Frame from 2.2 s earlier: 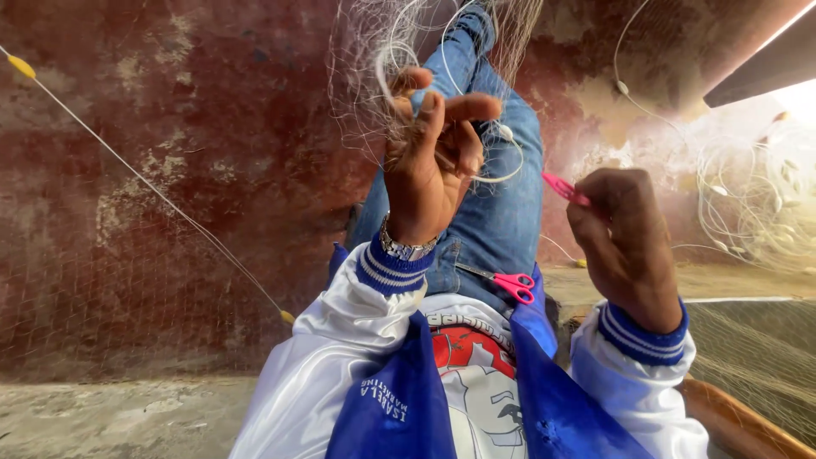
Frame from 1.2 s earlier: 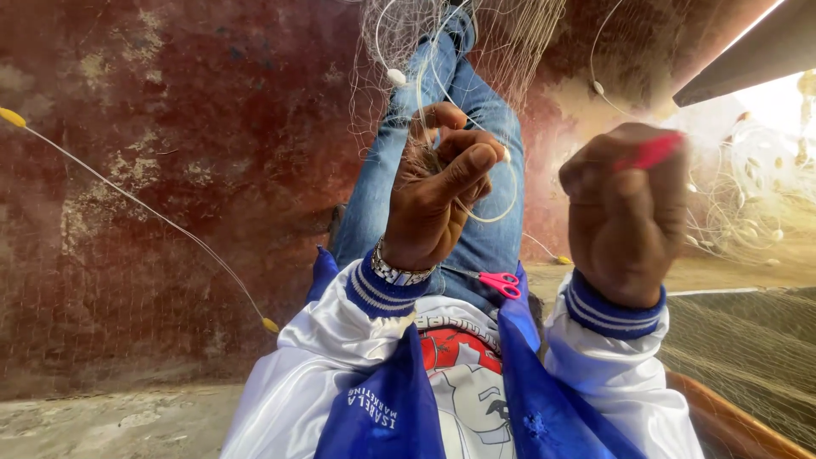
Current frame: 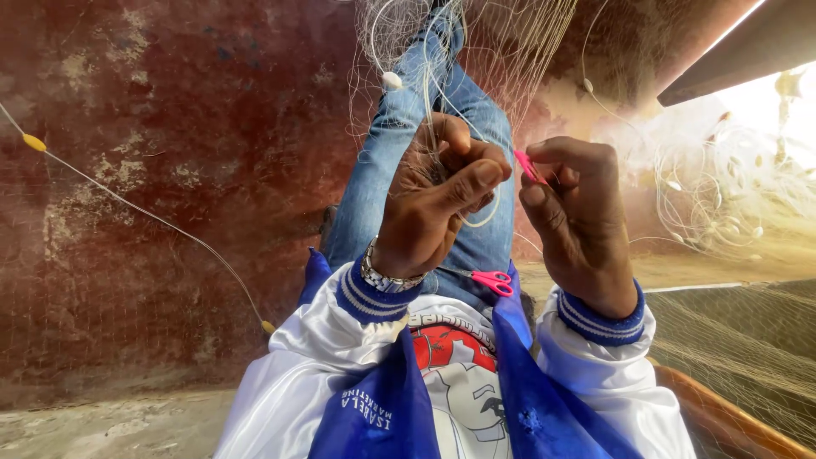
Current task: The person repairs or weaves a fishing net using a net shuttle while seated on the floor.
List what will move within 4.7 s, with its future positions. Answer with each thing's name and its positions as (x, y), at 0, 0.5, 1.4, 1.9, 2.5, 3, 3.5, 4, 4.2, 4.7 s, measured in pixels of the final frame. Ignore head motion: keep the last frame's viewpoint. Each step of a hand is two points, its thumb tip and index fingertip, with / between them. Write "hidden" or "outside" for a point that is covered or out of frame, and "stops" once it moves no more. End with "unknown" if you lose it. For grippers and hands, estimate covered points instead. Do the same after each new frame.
pink net shuttle: (530, 170) (543, 169) (563, 163) (601, 163) (651, 163) (537, 184) (579, 154) (579, 147) (574, 146) (525, 142)
fishing net with white weighted line: (427, 89) (425, 89) (416, 87) (411, 86) (413, 86) (423, 85) (414, 84) stops
left hand: (492, 167)/(465, 151) (479, 161)/(451, 151) (463, 152)/(434, 144) (455, 155)/(425, 153) (446, 145)/(418, 143) (483, 168)/(439, 168) (452, 143)/(430, 172) (470, 149)/(428, 158) (474, 147)/(427, 154) (484, 143)/(450, 151)
right hand: (534, 191)/(540, 156) (531, 172)/(549, 179) (566, 173)/(557, 164) (530, 166)/(548, 186) (624, 154)/(616, 167) (501, 165)/(507, 163) (543, 143)/(539, 143) (541, 148)/(536, 140) (537, 146)/(532, 138) (522, 131)/(513, 120)

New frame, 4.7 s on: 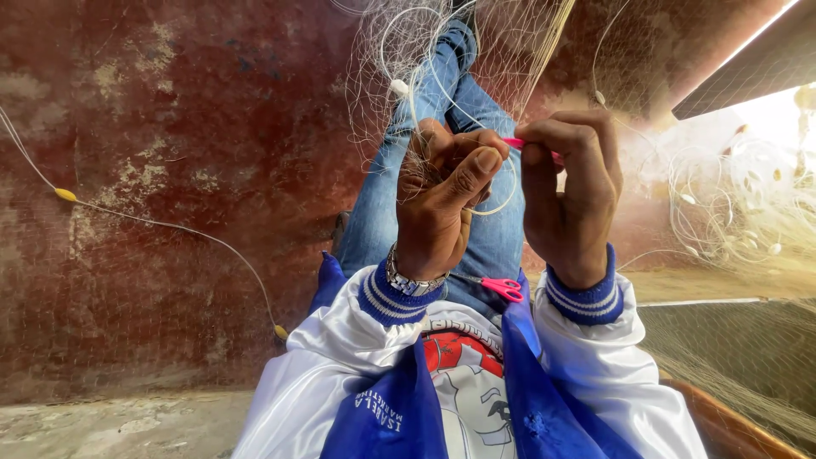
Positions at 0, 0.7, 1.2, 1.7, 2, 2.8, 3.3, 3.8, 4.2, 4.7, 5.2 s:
pink net shuttle: (535, 149) (514, 163) (516, 198) (694, 293) (660, 236) outside (510, 288) (601, 303) (597, 222) (528, 164) hidden
fishing net with white weighted line: (430, 94) (437, 95) (435, 93) (437, 95) (436, 90) (442, 93) (440, 88) (450, 87) (447, 90) (442, 97) (438, 95)
left hand: (495, 149)/(463, 157) (511, 149)/(480, 159) (494, 153)/(450, 165) (492, 154)/(446, 169) (484, 142)/(441, 161) (498, 148)/(471, 178) (501, 151)/(483, 170) (496, 168)/(460, 161) (486, 145)/(479, 156) (484, 152)/(483, 152) (464, 140)/(457, 156)
right hand: (533, 138)/(524, 128) (518, 183)/(523, 152) (514, 189)/(510, 193) (720, 316)/(760, 302) (644, 235)/(631, 191) (751, 355)/(705, 321) (502, 272)/(481, 266) (562, 282)/(543, 281) (575, 242)/(575, 187) (526, 181)/(542, 142) outside/(772, 295)

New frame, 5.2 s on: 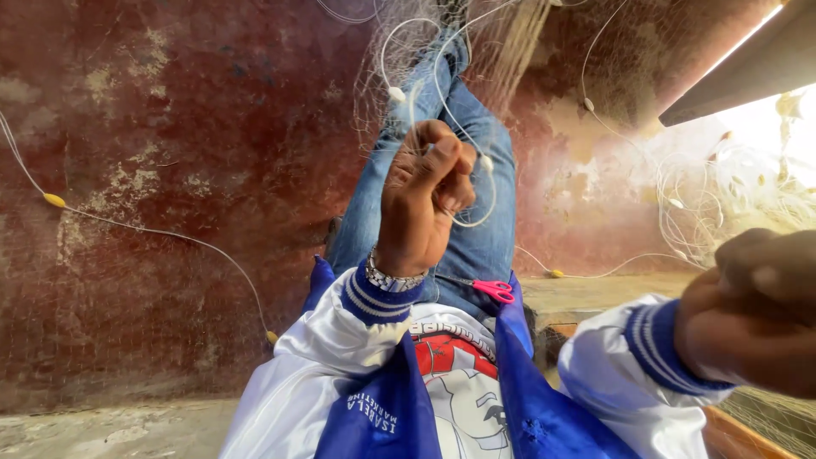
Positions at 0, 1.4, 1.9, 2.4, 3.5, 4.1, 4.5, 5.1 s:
pink net shuttle: hidden (511, 198) (743, 330) (698, 341) (521, 166) (738, 238) (697, 312) (504, 217)
left hand: (452, 141)/(446, 157) (442, 157)/(429, 156) (472, 171)/(453, 148) (470, 153)/(439, 158) (468, 150)/(443, 153) (478, 168)/(437, 161) (470, 152)/(427, 157) (443, 150)/(426, 157)
right hand: (811, 307)/(751, 291) (506, 201)/(509, 180) (791, 415)/(719, 360) (676, 285)/(682, 287) (510, 159)/(509, 152) (814, 301)/(772, 258) (815, 432)/(780, 438) (507, 216)/(484, 207)

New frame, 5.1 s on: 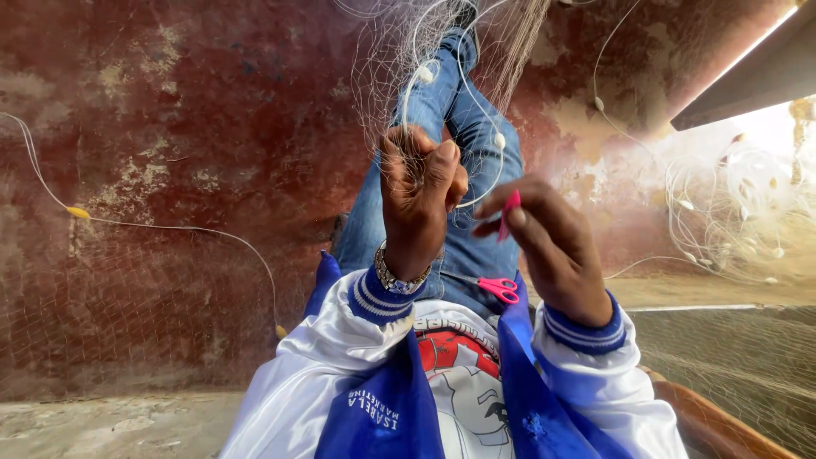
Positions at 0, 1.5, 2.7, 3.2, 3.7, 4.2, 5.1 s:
pink net shuttle: (509, 214) (571, 251) (575, 182) (541, 142) (447, 282) (529, 177) (732, 386)
left hand: (448, 147)/(431, 154) (449, 147)/(431, 151) (441, 131)/(456, 157) (472, 158)/(476, 169) (470, 147)/(472, 160) (454, 144)/(460, 150) (491, 158)/(449, 162)
right hand: (512, 214)/(488, 204) (538, 243)/(523, 233) (577, 181)/(572, 164) (545, 141)/(544, 123) (436, 284)/(445, 296) (525, 167)/(523, 161) (746, 406)/(723, 405)

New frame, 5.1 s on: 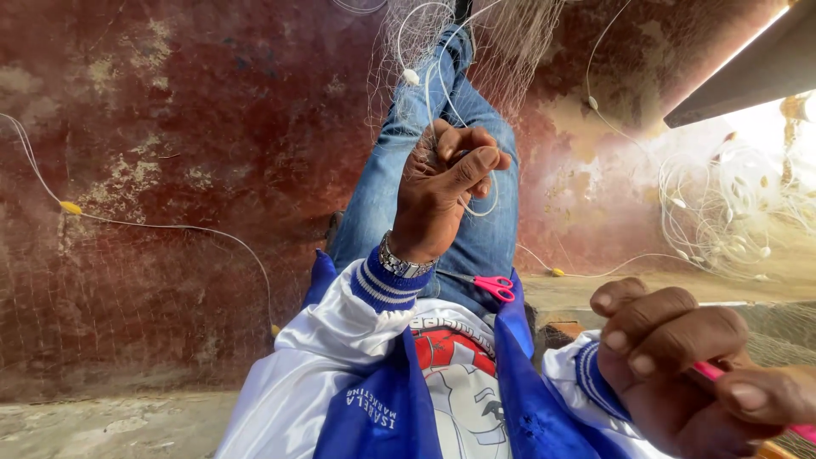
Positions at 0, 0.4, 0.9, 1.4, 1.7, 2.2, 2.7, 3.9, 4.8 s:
pink net shuttle: (733, 385) (685, 376) (550, 147) (502, 159) (716, 200) (598, 178) (537, 158) hidden (561, 165)
left hand: (490, 156)/(447, 160) (520, 168)/(472, 167) (469, 124)/(451, 149) (494, 133)/(483, 161) (499, 138)/(474, 160) (495, 142)/(466, 156) (501, 143)/(462, 162) (491, 156)/(456, 160) (499, 162)/(463, 165)
right hand: (747, 405)/(725, 404) (636, 368)/(620, 369) (541, 133)/(529, 125) (508, 170)/(505, 125) (739, 227)/(709, 201) (587, 167)/(587, 154) (532, 156)/(533, 147) outside/(737, 240) (584, 191)/(574, 173)

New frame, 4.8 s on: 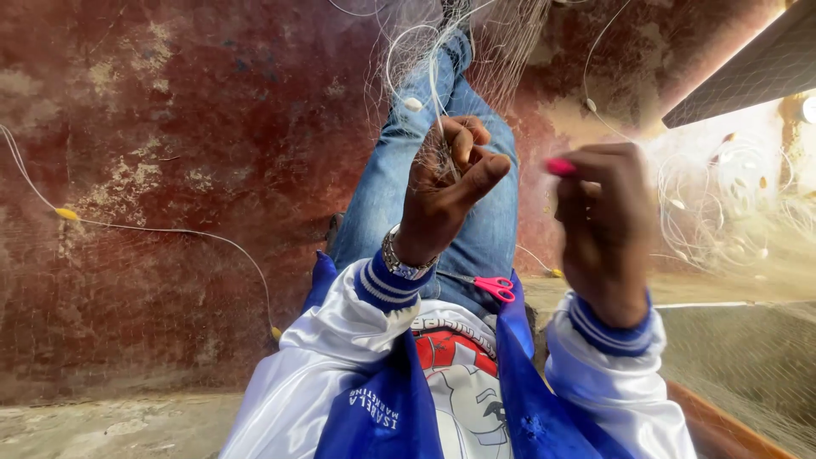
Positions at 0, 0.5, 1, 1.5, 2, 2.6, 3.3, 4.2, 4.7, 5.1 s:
pink net shuttle: (561, 167) (503, 181) (515, 192) (512, 200) (528, 211) (520, 204) (515, 206) (460, 267) (447, 272) (464, 277)
pink-handled scissors: (483, 283) (483, 283) (465, 282) (596, 228) (554, 185) (547, 191) (566, 233) (474, 265) (458, 267) (553, 209)
fishing net with white weighted line: (439, 96) (416, 90) (417, 92) (414, 94) (433, 101) (436, 100) (421, 99) (395, 91) (394, 95) (425, 103)
left hand: (500, 163)/(464, 166) (476, 152)/(450, 158) (481, 156)/(454, 157) (486, 169)/(456, 171) (502, 187)/(470, 186) (502, 186)/(472, 186) (482, 160)/(461, 160) (429, 129)/(421, 135) (439, 139)/(424, 143) (473, 173)/(454, 172)
right hand: (584, 192)/(574, 175) (572, 199)/(566, 198) (463, 290)/(466, 274) (573, 217)/(566, 214) (531, 177)/(533, 175) (525, 176)/(522, 168) (521, 230)/(519, 218) (478, 283)/(487, 285) (459, 278)/(460, 263) (556, 218)/(544, 207)

